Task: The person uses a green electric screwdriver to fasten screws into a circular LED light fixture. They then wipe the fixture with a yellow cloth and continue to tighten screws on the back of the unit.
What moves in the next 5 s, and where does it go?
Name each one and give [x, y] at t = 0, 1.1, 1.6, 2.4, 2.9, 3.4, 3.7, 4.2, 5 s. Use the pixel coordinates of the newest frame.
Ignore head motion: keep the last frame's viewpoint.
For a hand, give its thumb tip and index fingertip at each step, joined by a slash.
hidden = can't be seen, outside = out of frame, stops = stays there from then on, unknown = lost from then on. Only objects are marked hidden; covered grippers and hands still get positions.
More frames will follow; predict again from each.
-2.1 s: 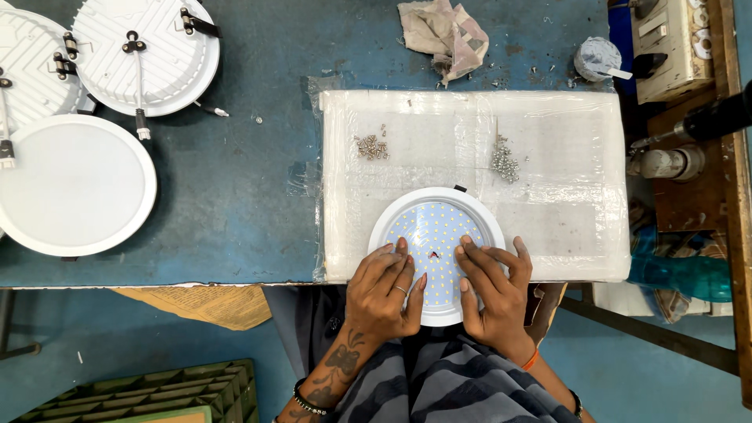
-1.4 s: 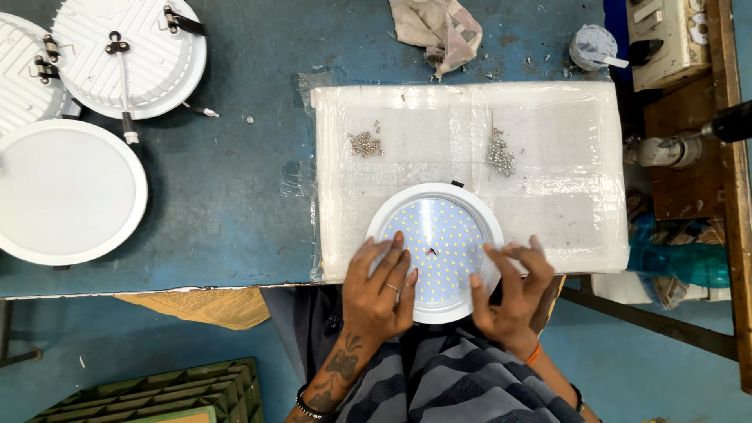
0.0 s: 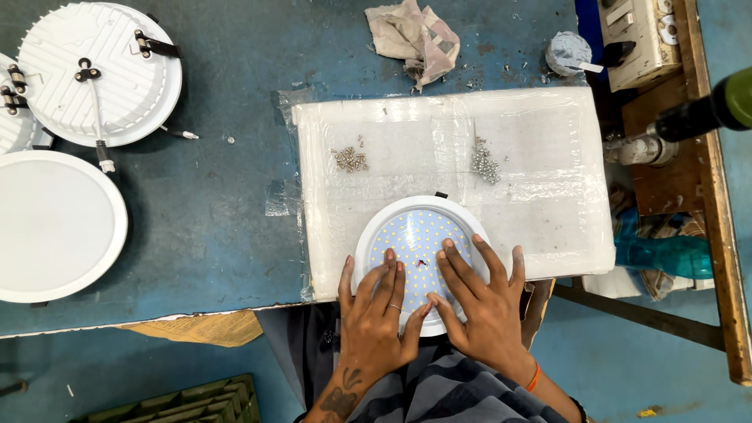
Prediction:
left hand: [424, 306]/[396, 265] [468, 334]/[405, 281] [435, 304]/[398, 249] [445, 309]/[391, 259] [451, 314]/[391, 263] [457, 317]/[395, 269] [434, 311]/[392, 268] [416, 302]/[391, 262] [424, 304]/[390, 268]
right hand: [433, 295]/[439, 256] [437, 275]/[429, 250] [440, 310]/[441, 272] [441, 290]/[437, 265] [441, 279]/[434, 261] [441, 273]/[434, 259] [449, 280]/[445, 259] [445, 289]/[445, 262] [449, 283]/[443, 261]

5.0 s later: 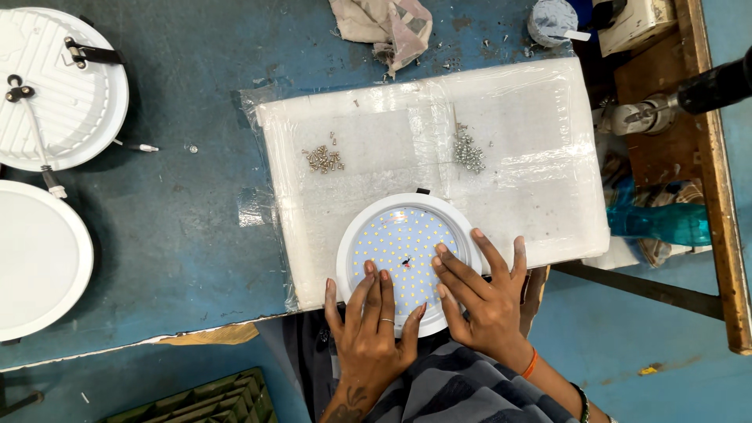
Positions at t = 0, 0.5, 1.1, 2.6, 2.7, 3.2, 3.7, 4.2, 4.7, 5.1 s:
green electric screwdriver: [726, 85] [726, 85] [726, 85] outside outside outside outside outside outside outside
round white LED fixture with exposed LED board: [407, 264] [410, 267] [420, 255] stops
left hand: [418, 307]/[381, 274] [417, 305]/[386, 272] [390, 304]/[368, 269] [346, 171]/[344, 162] [346, 172]/[343, 164] [525, 313]/[529, 311] [462, 250]/[481, 233] [334, 169]/[332, 161] [329, 159]/[331, 150] [326, 159]/[326, 160]
right hand: [443, 285]/[435, 263] [444, 287]/[438, 267] [462, 283]/[474, 249] outside outside outside outside outside outside outside/[734, 125]

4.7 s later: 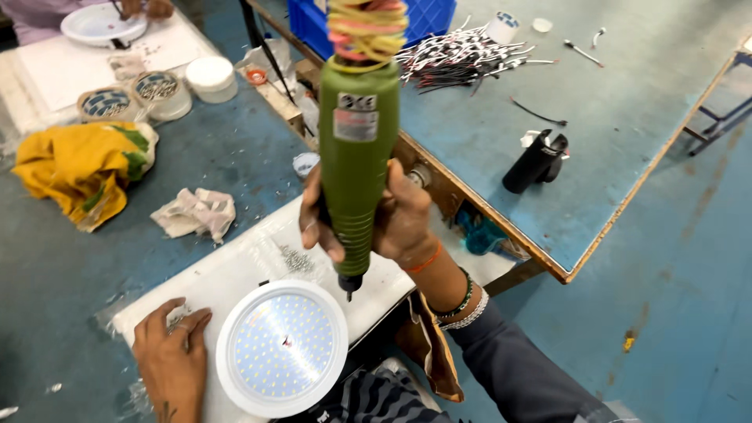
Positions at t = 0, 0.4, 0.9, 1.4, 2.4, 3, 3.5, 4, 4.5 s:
green electric screwdriver: [357, 159] [350, 163] [335, 219] [398, 202] [377, 240] [377, 237] [381, 202] [374, 198] [379, 195]
round white LED fixture with exposed LED board: [282, 347] [282, 347] [282, 347] [282, 347] [282, 347] [282, 347] [293, 337] stops
small silver screw: hidden hidden hidden [326, 350] hidden [303, 353] [290, 319] stops
left hand: [204, 322]/[203, 313] [200, 323]/[202, 324] [286, 356]/[280, 349] [317, 353]/[286, 327] [324, 342]/[296, 311] [318, 351]/[270, 311] [336, 351]/[305, 321] [337, 345]/[306, 320] [324, 341]/[305, 318]
right hand: [401, 157]/[317, 206] [402, 152]/[348, 181] [395, 222]/[312, 265] [420, 234]/[328, 267] [398, 240]/[317, 271] [416, 228]/[346, 243] [401, 229]/[341, 221] [384, 230]/[326, 227] [396, 221]/[334, 224]

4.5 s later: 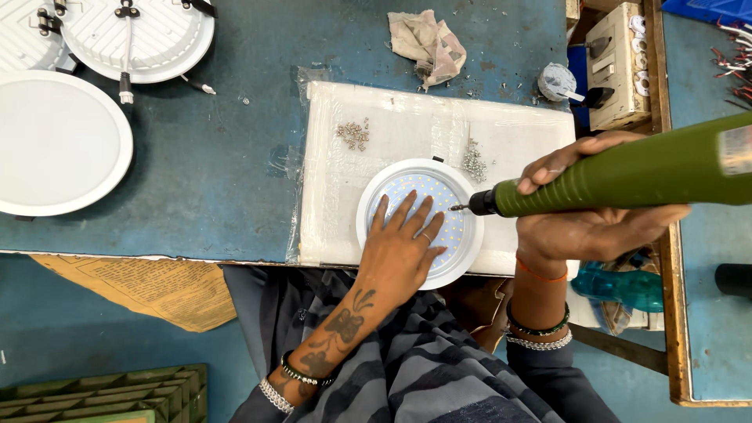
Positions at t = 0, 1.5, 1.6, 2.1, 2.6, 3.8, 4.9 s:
green electric screwdriver: [646, 172] [656, 176] [649, 169] [627, 166] [631, 173] [655, 190] [629, 194]
left hand: [440, 248]/[438, 216] [441, 222]/[452, 209] [438, 223]/[452, 206] [430, 225]/[447, 204] [431, 227]/[445, 199] [362, 145]/[358, 141] [393, 226]/[406, 214]
right hand: [697, 221]/[589, 163] [716, 224]/[605, 160] [699, 218]/[598, 154] [650, 216]/[572, 150] [653, 221]/[574, 158] [741, 247]/[602, 184] [737, 263]/[591, 188]

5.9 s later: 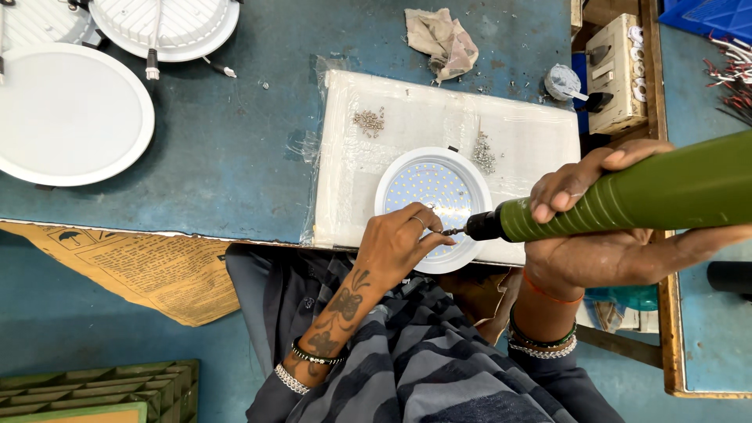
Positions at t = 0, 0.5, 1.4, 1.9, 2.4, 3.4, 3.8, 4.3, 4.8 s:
green electric screwdriver: [652, 194] [648, 189] [619, 141] [582, 110] [543, 105] [529, 90] [480, 61] [485, 55] [467, 68]
small silver screw: [445, 233] [444, 231] [430, 187] [417, 175] [411, 175] [406, 173] stops
left hand: [451, 241]/[432, 231] [444, 233]/[437, 228] [425, 211]/[418, 149] [415, 205]/[402, 138] [411, 204]/[394, 140] [386, 190]/[364, 141] [376, 187]/[370, 144] stops
right hand: outside/[607, 190] [748, 245]/[602, 184] [660, 190]/[566, 130] [599, 157]/[525, 105] [552, 151]/[488, 103] [540, 137]/[472, 97] [493, 107]/[436, 77] [505, 99]/[437, 85] [481, 113]/[426, 85]

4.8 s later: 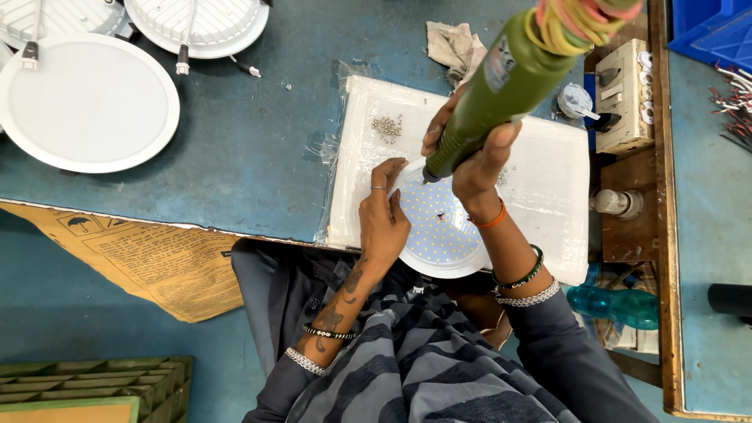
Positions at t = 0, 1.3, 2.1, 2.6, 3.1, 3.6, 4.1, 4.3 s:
green electric screwdriver: [499, 92] [681, 175] [655, 209] [651, 208] [656, 207] [660, 217] [647, 230] [641, 235]
small silver screw: hidden hidden [442, 239] [443, 239] [454, 240] [471, 238] [471, 247] [468, 247]
left hand: [393, 195]/[394, 159] [384, 143]/[382, 139] [430, 239]/[418, 223] [434, 238]/[424, 218] [445, 241]/[444, 212] [461, 264]/[466, 203] [459, 272]/[468, 209] [458, 271]/[469, 209]
right hand: [512, 137]/[455, 104] outside/[614, 171] outside/[606, 198] outside/[604, 199] outside/[610, 202] [723, 269]/[603, 205] [676, 277]/[581, 216] [675, 281]/[583, 216]

